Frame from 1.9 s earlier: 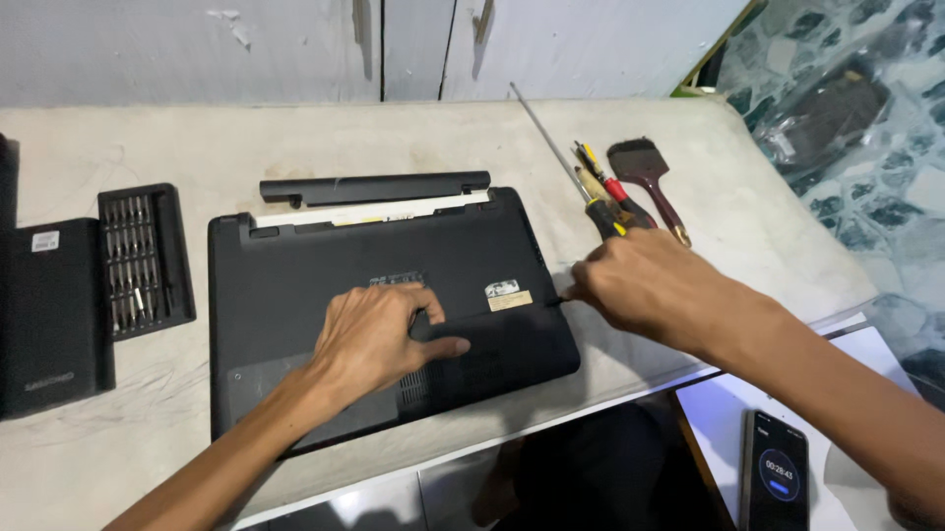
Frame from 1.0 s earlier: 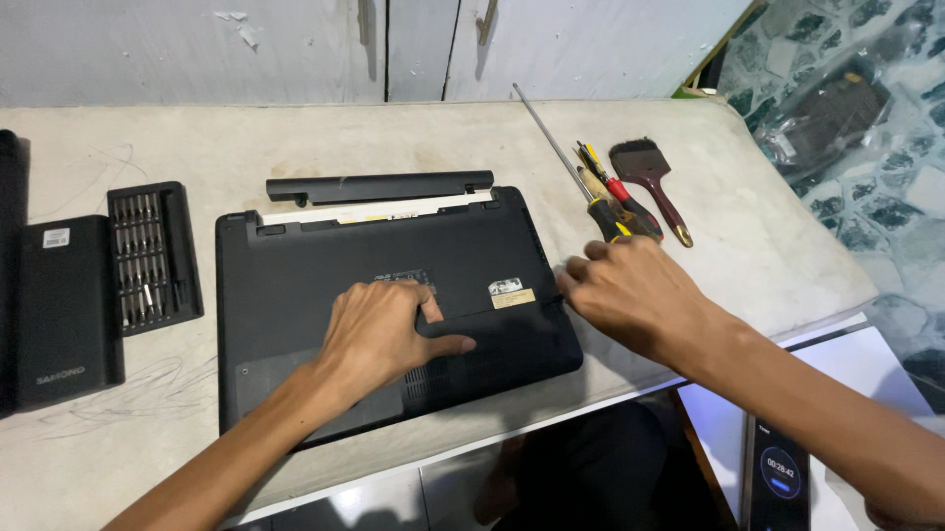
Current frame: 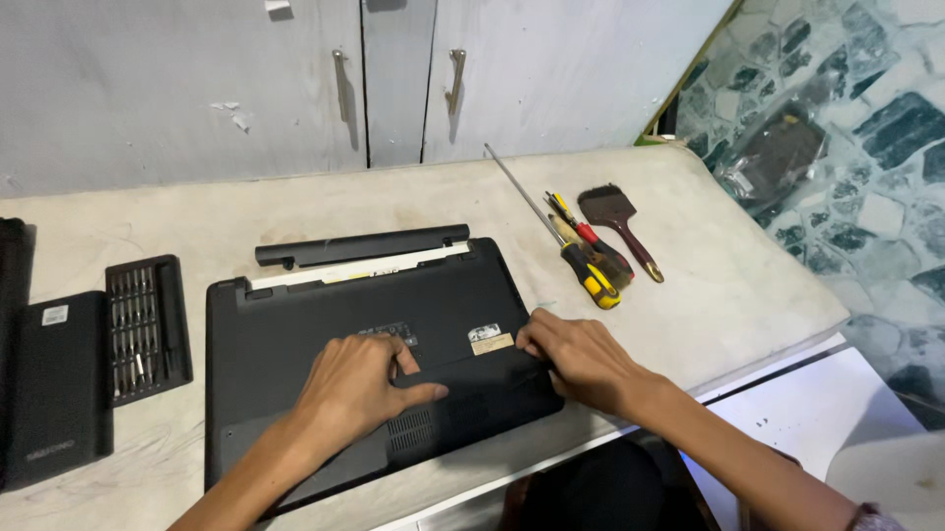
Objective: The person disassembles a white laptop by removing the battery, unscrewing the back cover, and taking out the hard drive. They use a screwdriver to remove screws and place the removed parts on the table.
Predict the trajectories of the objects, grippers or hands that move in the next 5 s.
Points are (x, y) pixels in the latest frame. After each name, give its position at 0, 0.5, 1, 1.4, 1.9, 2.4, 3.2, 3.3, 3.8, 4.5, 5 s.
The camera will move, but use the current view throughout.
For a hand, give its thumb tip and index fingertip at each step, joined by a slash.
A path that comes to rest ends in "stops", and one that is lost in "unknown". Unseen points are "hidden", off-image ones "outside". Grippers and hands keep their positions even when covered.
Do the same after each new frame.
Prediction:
black precision screwdriver: (538, 355) (529, 362) (520, 369) (515, 368) (515, 366) (519, 381) (514, 377) (516, 381) (514, 377) (532, 359) (534, 375)
left hand: (446, 393)/(408, 380) (444, 395)/(409, 380) (429, 394)/(406, 377) stops
right hand: (559, 361)/(534, 352) (562, 354)/(527, 349) (532, 357)/(523, 349) (531, 354)/(519, 350) (541, 362)/(515, 343) (537, 363)/(514, 349) (529, 358)/(511, 348) (534, 362)/(511, 350) (543, 365)/(512, 351) (527, 352)/(529, 346) (525, 359)/(527, 356)

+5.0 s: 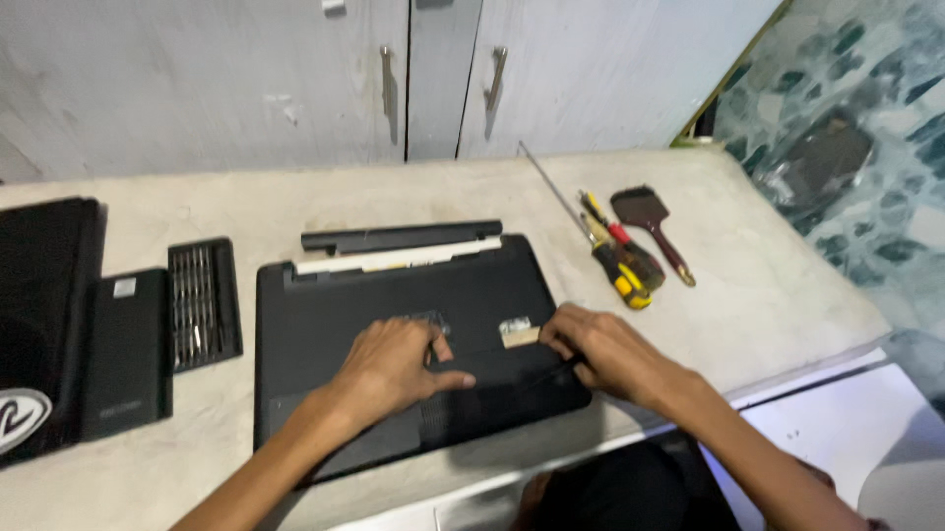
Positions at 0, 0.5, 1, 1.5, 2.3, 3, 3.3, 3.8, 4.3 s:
black precision screwdriver: (563, 367) (566, 267) (578, 255) (574, 275) stops
black laptop cover panel: (427, 413) (427, 413) (427, 414) (423, 412) (440, 429) (683, 280) (685, 291) stops
left hand: (463, 384)/(438, 364) (467, 412)/(445, 357) (437, 464)/(446, 351) (444, 451)/(446, 352) (445, 478)/(452, 388) (340, 462)/(316, 368) (338, 492)/(299, 374) (333, 487)/(288, 381) (318, 428)/(304, 367)
right hand: (554, 351)/(557, 349) (568, 279)/(569, 268) (587, 273)/(585, 258) (511, 423)/(509, 344) (498, 454)/(498, 388) (664, 324)/(722, 318) (541, 438)/(569, 358) (540, 417)/(570, 353) (559, 401)/(574, 354)

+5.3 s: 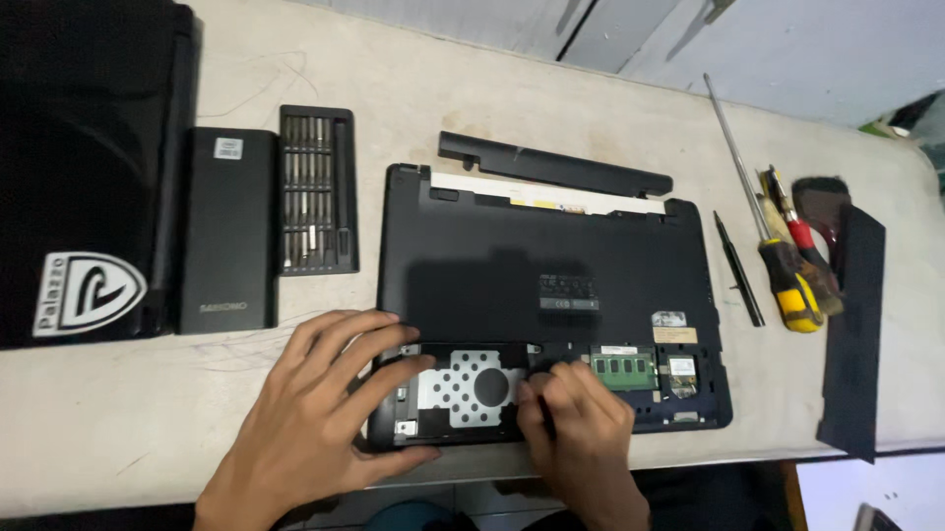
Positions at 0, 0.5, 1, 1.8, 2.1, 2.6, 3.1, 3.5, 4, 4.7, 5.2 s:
black precision screwdriver: (738, 270) (738, 270) (737, 253) (607, 338) (595, 319) (574, 328) (568, 328) (558, 325) (552, 319) (546, 321) (545, 310)
tiny black screw: hidden (822, 302) hidden hidden hidden (744, 278) stops
left hand: (444, 446)/(427, 361) (438, 454)/(432, 353) (439, 442)/(435, 351) (570, 378)/(580, 319) (589, 343)/(612, 320) (577, 350)/(594, 328) (579, 354)/(586, 338) (579, 347)/(599, 338) (579, 351)/(540, 338) (568, 344)/(552, 349) (550, 343)/(543, 342)
right hand: (526, 385)/(534, 396) (826, 319)/(810, 307) (744, 275)/(751, 280) (665, 335)/(645, 313) (668, 320)/(616, 304) (649, 329)/(598, 318) (636, 334)/(590, 322) (590, 342)/(631, 348) (607, 352)/(594, 337) (620, 340)/(600, 351) (618, 340)/(594, 345)

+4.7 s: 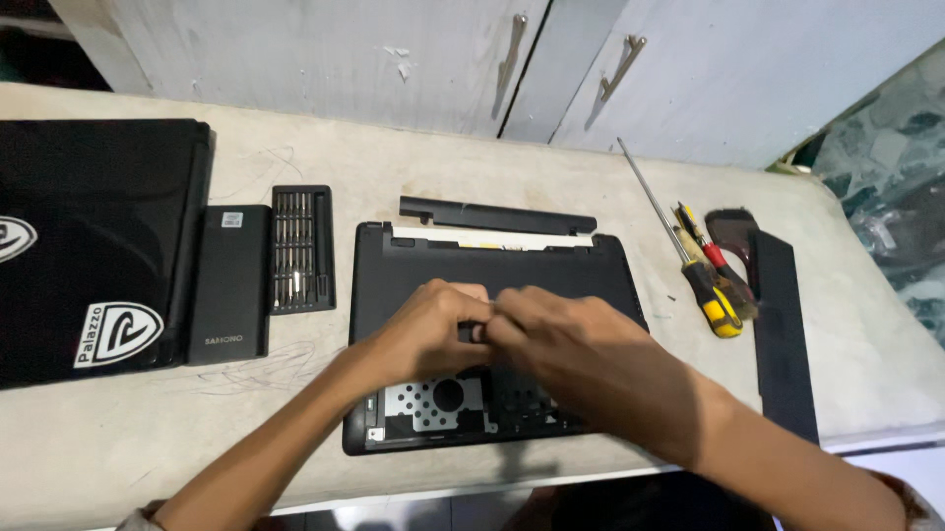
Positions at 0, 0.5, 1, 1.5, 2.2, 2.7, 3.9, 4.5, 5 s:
black precision screwdriver: (481, 330) (483, 324) (472, 328) (505, 347) (513, 348) (515, 347) (683, 339) (677, 342) (674, 345)
left hand: (506, 352)/(492, 357) (494, 354)/(487, 353) (498, 352)/(480, 351) (422, 343)/(414, 341) (454, 437)/(439, 412) (480, 379)/(456, 404) (466, 387)/(446, 405) (387, 457)/(334, 371) (386, 442)/(328, 363)
right hand: (538, 338)/(521, 347) (541, 341)/(521, 346) (534, 337)/(510, 352) (516, 334)/(532, 344) (523, 331)/(547, 334) (525, 326)/(554, 340) (696, 369)/(714, 346) (635, 416)/(666, 389) (680, 373)/(691, 348)

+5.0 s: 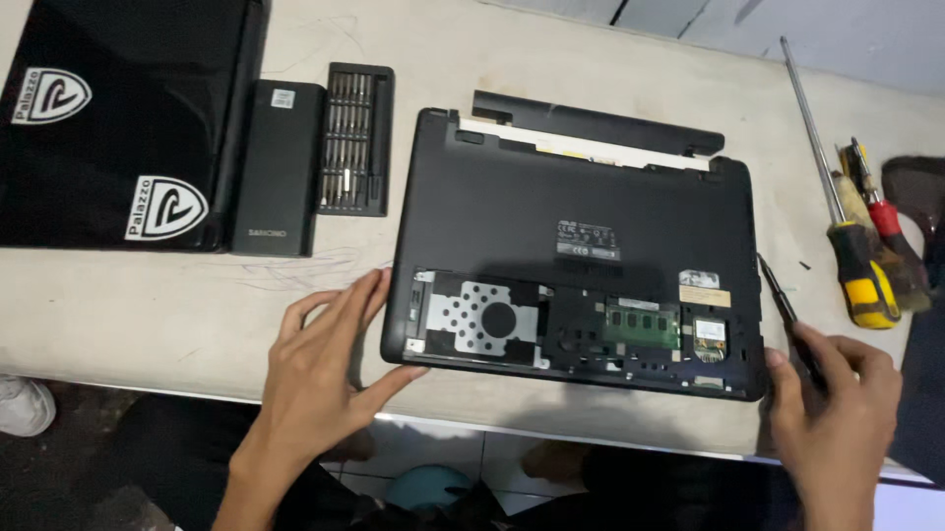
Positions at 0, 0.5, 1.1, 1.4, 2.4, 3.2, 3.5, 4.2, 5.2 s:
black laptop with white trim: (579, 257) (579, 257) (577, 252) (601, 251) (590, 279) (588, 281) (585, 286) (585, 280) (591, 270)
black precision screwdriver: (790, 322) (819, 300) (861, 225) (925, 242) (832, 243) (796, 273) (784, 283) stops
silver optical drive: hidden hidden hidden hidden hidden hidden hidden (401, 224) (302, 212)
left hand: (425, 366)/(372, 273) (399, 161)/(398, 166) (403, 78)/(409, 90) (395, 65)/(409, 69) (437, 122)/(421, 154) (415, 204)/(414, 214) (421, 206)/(400, 211) (396, 232)/(394, 236) (216, 211)/(229, 207)
right hand: (786, 355)/(811, 329) (827, 323)/(811, 338) (754, 223)/(794, 240) (809, 236)/(868, 259) (760, 249)/(796, 280) (740, 230)/(762, 223) (454, 183)/(466, 133) (427, 191)/(454, 146) (439, 158)/(449, 152)

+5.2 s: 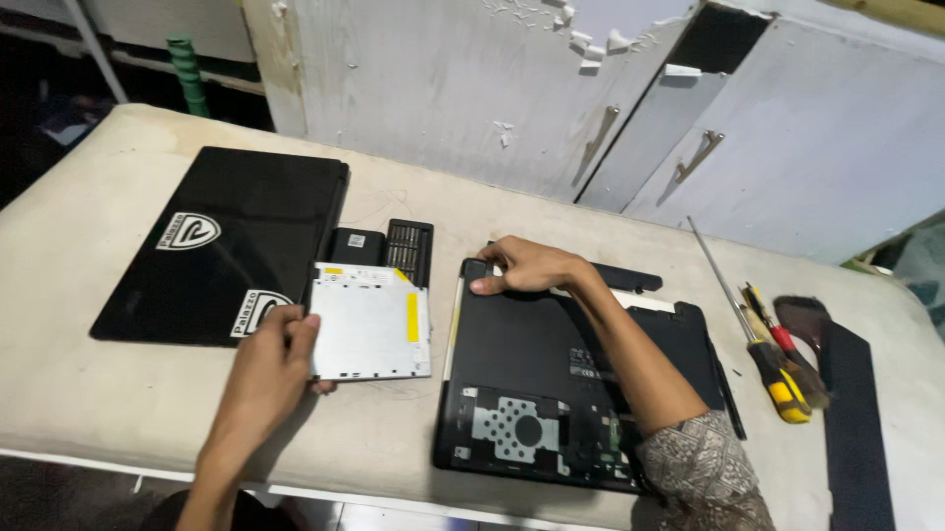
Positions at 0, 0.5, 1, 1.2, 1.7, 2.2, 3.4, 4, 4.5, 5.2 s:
black laptop with white trim: (582, 378) (554, 372) (560, 380) stops
silver optical drive: (369, 323) (372, 313) (592, 289) (584, 276) (573, 297) (583, 310) (583, 339) (575, 305) (598, 307) (576, 334)
left hand: (312, 320)/(313, 318) (311, 315)/(317, 317) (487, 260)/(497, 283) (547, 278)/(543, 266) (551, 346)/(537, 230) (558, 329)/(583, 291) (532, 287)/(554, 280) (554, 311)/(546, 264) (566, 337)/(576, 281) (550, 303)/(558, 262)
right hand: (472, 288)/(475, 284) (455, 291)/(460, 253) (633, 308)/(620, 303) (624, 279)/(610, 274) (600, 348)/(600, 329) (625, 314)/(640, 294) (682, 334)/(673, 326) (625, 325)/(624, 300) (638, 318)/(640, 285) (600, 413)/(637, 324)

